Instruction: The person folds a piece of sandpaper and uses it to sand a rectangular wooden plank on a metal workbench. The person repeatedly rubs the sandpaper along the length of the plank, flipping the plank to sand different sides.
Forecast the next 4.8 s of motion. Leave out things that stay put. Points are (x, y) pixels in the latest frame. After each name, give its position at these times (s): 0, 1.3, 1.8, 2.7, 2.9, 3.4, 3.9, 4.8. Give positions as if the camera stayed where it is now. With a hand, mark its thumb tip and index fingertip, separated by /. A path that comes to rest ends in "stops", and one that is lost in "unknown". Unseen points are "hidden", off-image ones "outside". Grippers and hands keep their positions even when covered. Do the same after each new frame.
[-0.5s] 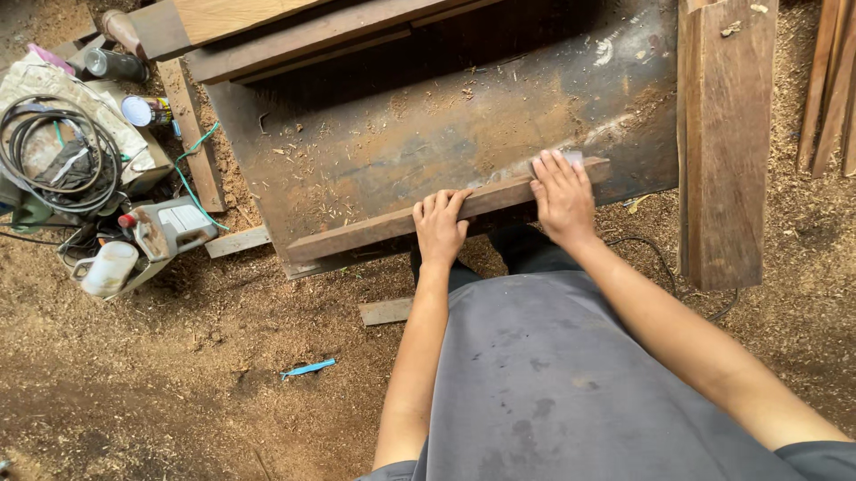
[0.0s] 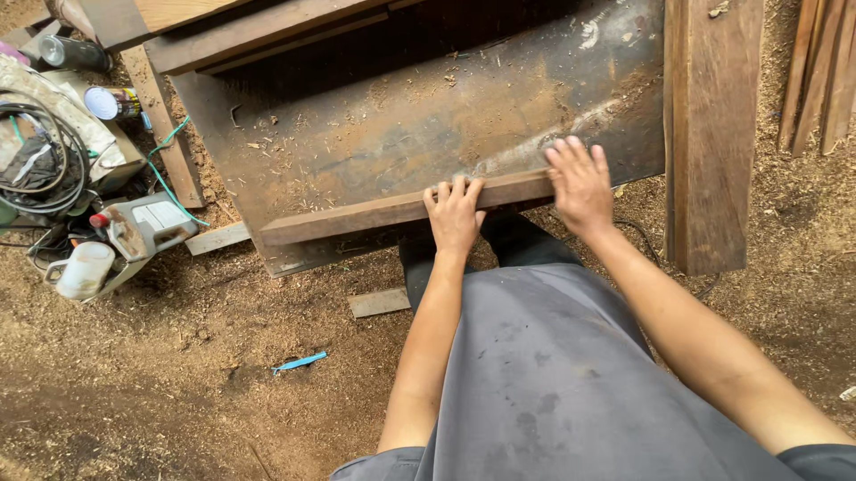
folded dark sandpaper: (572, 156) (578, 147) (561, 150) (511, 166) (544, 157) (528, 168) (454, 189) (425, 204)
left hand: (481, 214)/(479, 182) (478, 207)/(475, 176) (479, 206)/(476, 175) (486, 207)/(472, 174) (473, 215)/(454, 173) (461, 217)/(444, 186) (409, 233)/(377, 196) (352, 256)/(323, 218)
right hand: (553, 171)/(550, 152) (551, 163)/(550, 138) (533, 170)/(533, 144) (500, 190)/(495, 167) (515, 180)/(514, 153) (508, 187)/(505, 163) (432, 210)/(428, 187) (398, 221)/(394, 198)

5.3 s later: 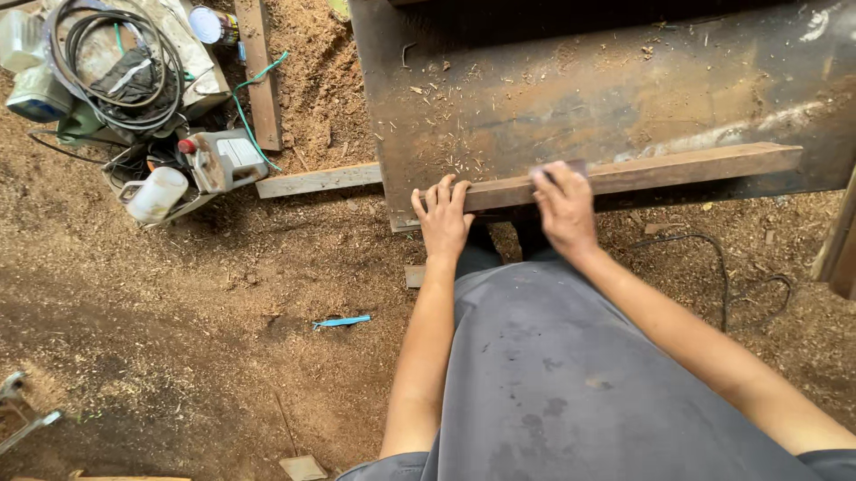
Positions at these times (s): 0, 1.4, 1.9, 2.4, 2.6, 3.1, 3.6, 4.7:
long narrow wooden plank: (610, 178) (609, 183) (601, 187) (590, 189) (591, 182) (617, 180) stops
folded dark sandpaper: (562, 171) (511, 190) (533, 191) (555, 193) (495, 192) (569, 182) (652, 165) (659, 171)
left hand: (473, 220)/(468, 186) (440, 217)/(430, 188) (440, 225)/(434, 180) (455, 239)/(455, 186) (460, 237)/(462, 184) (520, 236)/(525, 187) (569, 232)/(571, 181) (583, 217)/(613, 176)
right hand: (537, 194)/(535, 176) (487, 214)/(489, 188) (509, 210)/(511, 187) (526, 203)/(531, 181) (469, 219)/(469, 192) (550, 217)/(545, 190) (630, 203)/(623, 178) (632, 205)/(631, 181)

